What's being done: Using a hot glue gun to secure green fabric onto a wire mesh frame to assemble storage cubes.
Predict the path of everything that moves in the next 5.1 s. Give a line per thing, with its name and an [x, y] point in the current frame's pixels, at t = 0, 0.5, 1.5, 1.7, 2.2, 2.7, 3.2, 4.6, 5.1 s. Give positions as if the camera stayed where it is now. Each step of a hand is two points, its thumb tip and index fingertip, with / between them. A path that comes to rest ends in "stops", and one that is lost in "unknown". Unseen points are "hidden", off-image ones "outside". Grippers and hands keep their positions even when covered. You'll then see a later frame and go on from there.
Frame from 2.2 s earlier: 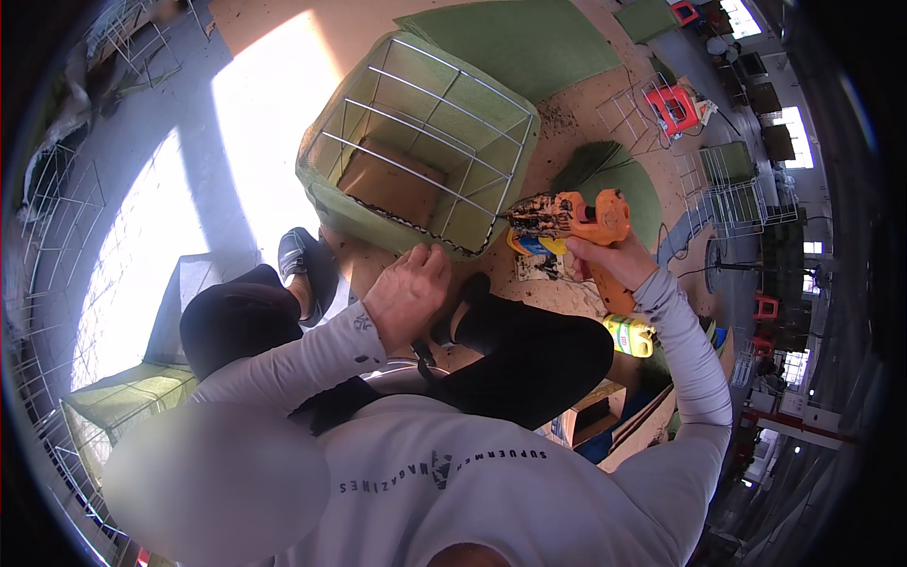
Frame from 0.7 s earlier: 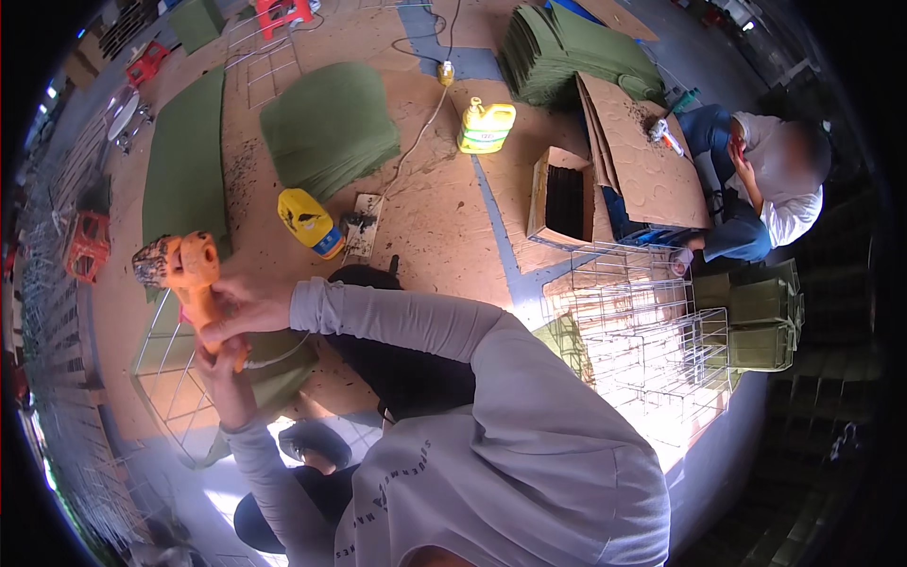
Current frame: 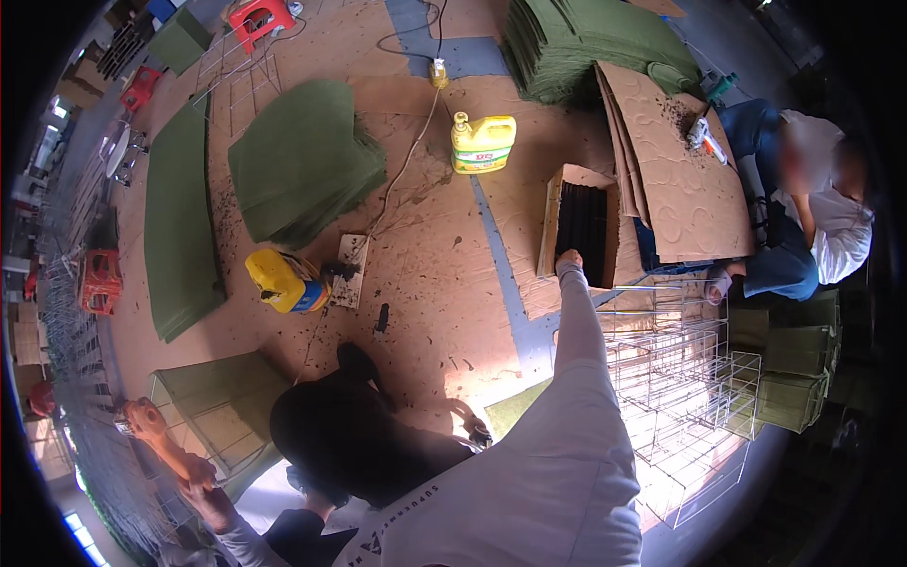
orange hot glue gun: [160, 437] [167, 438] [152, 429] [152, 442] [156, 456] [158, 455] [159, 462] [172, 456] [194, 438]
long black glue stick: hidden hidden [294, 208] [201, 378] [221, 395] [218, 395] [211, 419] [177, 487] [107, 421]
wire cube frame with green fabric: [220, 411] [220, 411] [220, 411] [220, 411] [220, 411] [220, 411] [220, 411] [220, 411] [224, 379]
left hand: [193, 472]/[190, 460] [203, 476]/[195, 462] [205, 468]/[176, 440] [205, 481]/[174, 453] [206, 490]/[177, 465] [210, 488]/[177, 467] [211, 496]/[177, 473] [241, 500]/[219, 472] [240, 491]/[228, 484]
right hand: [557, 256]/[562, 258] [550, 262]/[552, 263] [333, 256]/[325, 245] [258, 402]/[266, 394] [265, 419]/[281, 412] [255, 419]/[273, 414] [246, 446]/[265, 454] [179, 471]/[186, 462] [208, 458]/[209, 438]

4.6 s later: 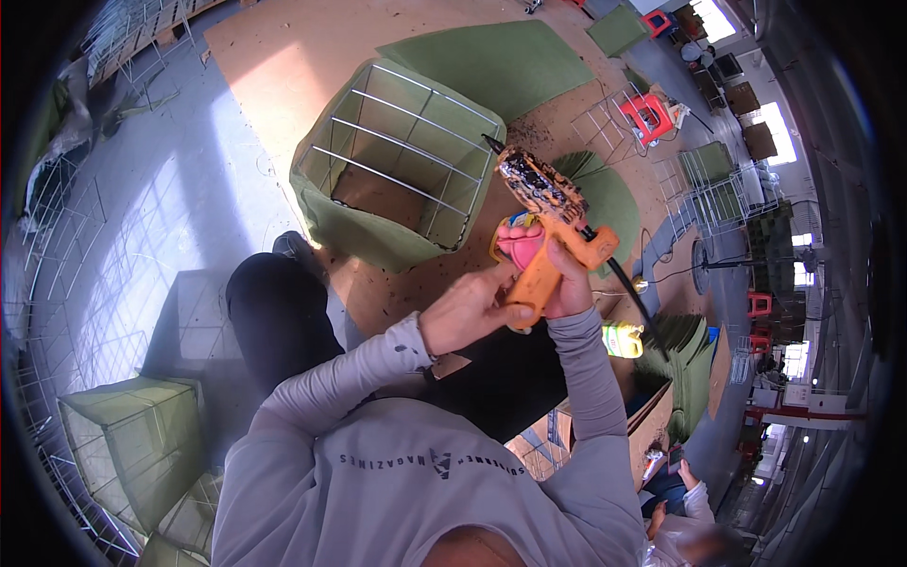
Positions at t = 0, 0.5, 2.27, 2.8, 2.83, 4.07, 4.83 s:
orange hot glue gun: [556, 224] [541, 236] [547, 216] [551, 207] [551, 207] [557, 179] [557, 161]
long black glue stick: [636, 305] [685, 250] [688, 218] [690, 213] [690, 211] [688, 194] [678, 176]
left hand: [525, 314]/[525, 274] [410, 256]/[416, 238] [416, 262]/[422, 246] stops
right hand: [553, 239]/[531, 229] [532, 257]/[529, 245] [540, 233]/[538, 231] [540, 221]/[542, 219] [541, 221]/[541, 218] [544, 190]/[545, 194] [543, 170]/[547, 174]

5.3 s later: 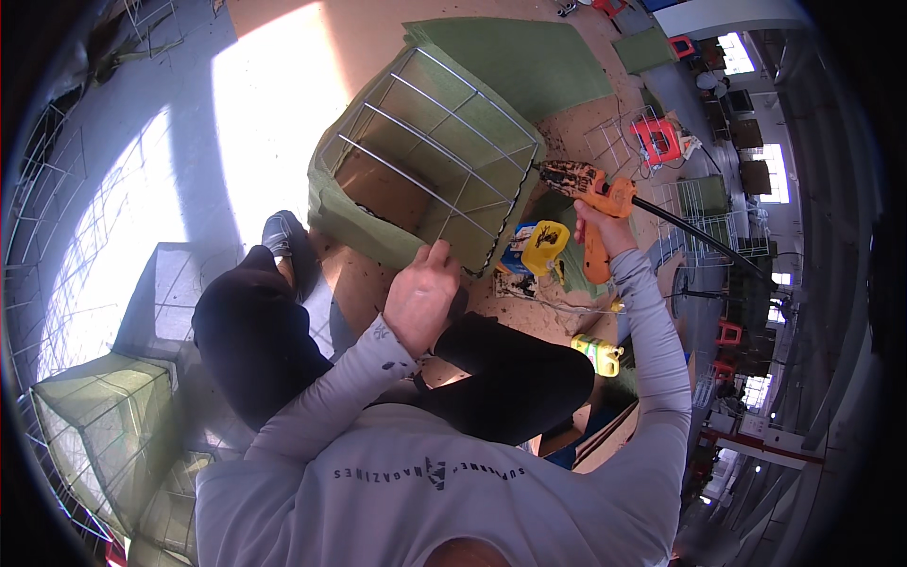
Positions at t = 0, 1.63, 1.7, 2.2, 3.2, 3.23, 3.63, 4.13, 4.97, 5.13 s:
orange hot glue gun: [592, 194] [584, 238] [584, 241] [581, 249] [563, 289] [562, 290] [558, 281] [557, 263] [469, 225] [456, 217]
long black glue stick: [706, 238] [711, 274] [711, 274] [711, 281] [701, 293] [702, 292] [701, 278] [698, 241] [633, 233] [623, 221]
right hand: [577, 203]/[579, 205] [570, 254]/[570, 255] [570, 256]/[570, 257] [569, 267]/[570, 268] [555, 313]/[556, 300] [554, 312]/[557, 302] [552, 309]/[558, 301] [551, 293]/[553, 286] [469, 238]/[461, 234] [453, 228]/[447, 224]

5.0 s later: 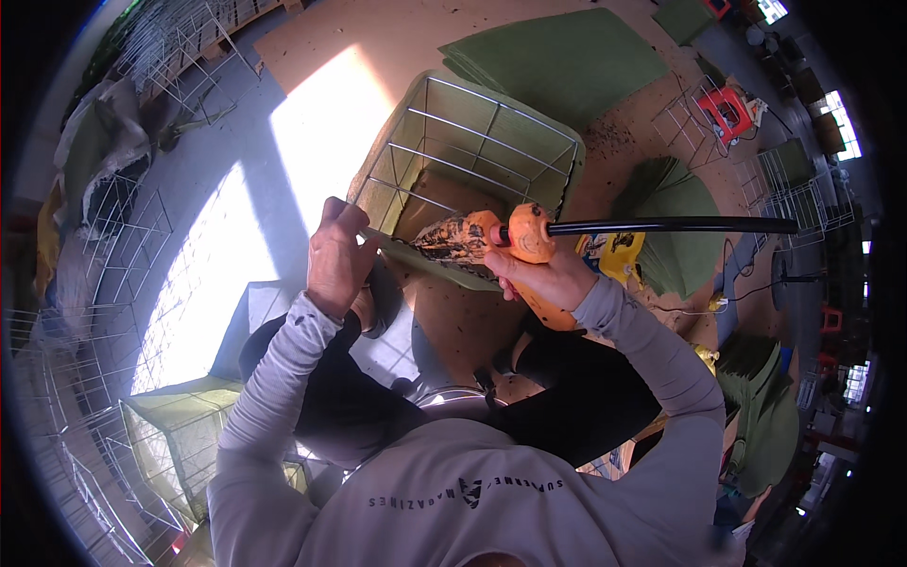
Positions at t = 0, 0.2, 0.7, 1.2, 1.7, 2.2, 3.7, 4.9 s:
orange hot glue gun: [492, 245] [475, 240] [461, 230] [447, 218] [432, 207] [429, 201] [442, 176] [434, 190]
long black glue stick: [673, 224] [657, 212] [642, 192] [625, 175] [601, 156] [591, 154] [608, 162] [604, 177]
left hand: [369, 240]/[365, 211] [364, 235]/[340, 183] [354, 231]/[342, 183] stops
right hand: [489, 258]/[490, 254] [468, 252]/[472, 248] [450, 245]/[458, 238] [436, 231]/[445, 225] [413, 216]/[433, 214] [409, 208]/[422, 207] [428, 182]/[440, 180] [422, 200]/[434, 194]

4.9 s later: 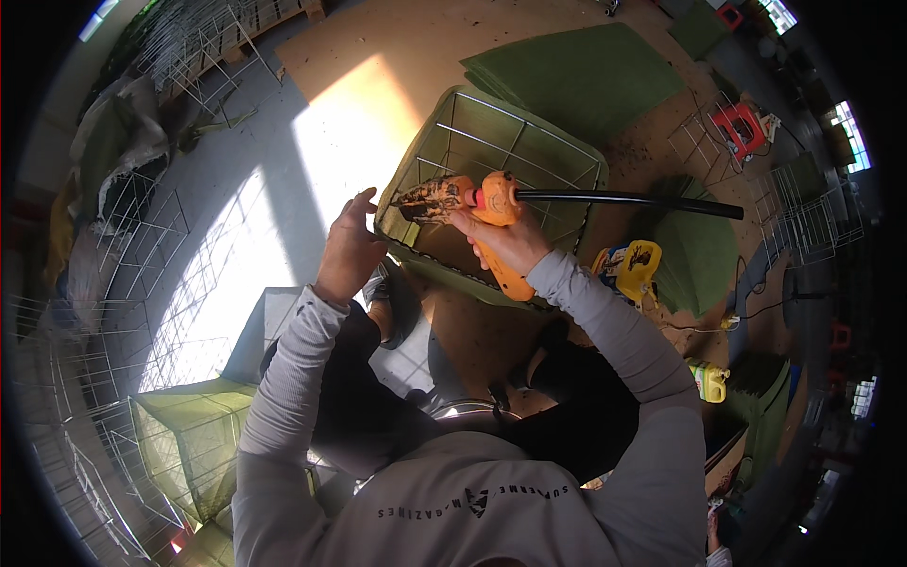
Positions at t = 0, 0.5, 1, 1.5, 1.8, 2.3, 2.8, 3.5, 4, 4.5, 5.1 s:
orange hot glue gun: [465, 207] [473, 217] [500, 223] [508, 232] [471, 230] [469, 217] [463, 222] [475, 198] [464, 230] stops
long black glue stick: [631, 200] [642, 219] [663, 253] [665, 256] [641, 239] [633, 225] [626, 218] [634, 218] [622, 214] [615, 211] [613, 203]
left hand: [379, 242]/[371, 189] [406, 205]/[406, 177] [604, 270]/[607, 245] [423, 177]/[419, 159] [377, 204]/[363, 195] [368, 216]/[368, 206] [365, 223]/[370, 208] [365, 220]/[369, 206] [366, 224]/[370, 207] [363, 229]/[367, 210] [361, 229]/[363, 209]
right hand: [454, 216]/[465, 210] [454, 239]/[464, 221] [492, 257]/[499, 242] [487, 256]/[488, 245] [462, 252]/[465, 235] [452, 240]/[455, 222] [452, 237]/[454, 222] [462, 217]/[466, 210] [454, 247]/[456, 230] stops

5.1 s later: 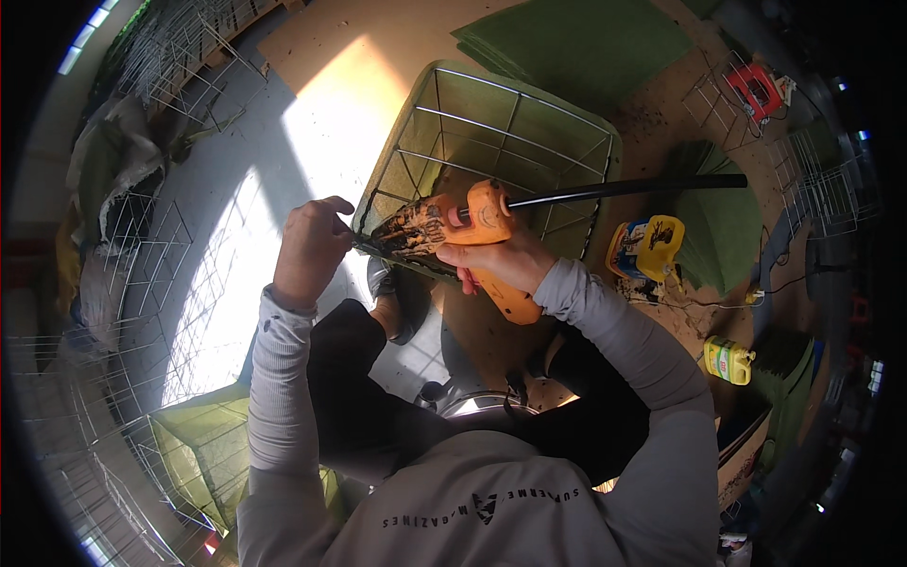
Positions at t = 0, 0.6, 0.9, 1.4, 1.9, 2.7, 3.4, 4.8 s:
orange hot glue gun: [453, 228] [465, 235] [476, 236] [484, 245] [500, 248] [512, 252] [534, 263] [575, 281]
long black glue stick: [629, 187] [647, 192] [658, 199] [666, 203] [680, 215] [694, 229] [711, 240] [740, 271]
left hand: [344, 234]/[345, 212] [343, 233]/[345, 209] [343, 231]/[351, 216] [344, 233]/[351, 211] [343, 232]/[353, 210] [377, 263]/[389, 257] [385, 258]/[392, 261] [400, 266]/[405, 267]
right hand: [442, 253]/[450, 227] [455, 261]/[460, 238] [464, 266]/[471, 243] [475, 272]/[481, 252] [491, 276]/[494, 257] [506, 281]/[513, 276] [527, 287]/[528, 276] [567, 306]/[567, 304]

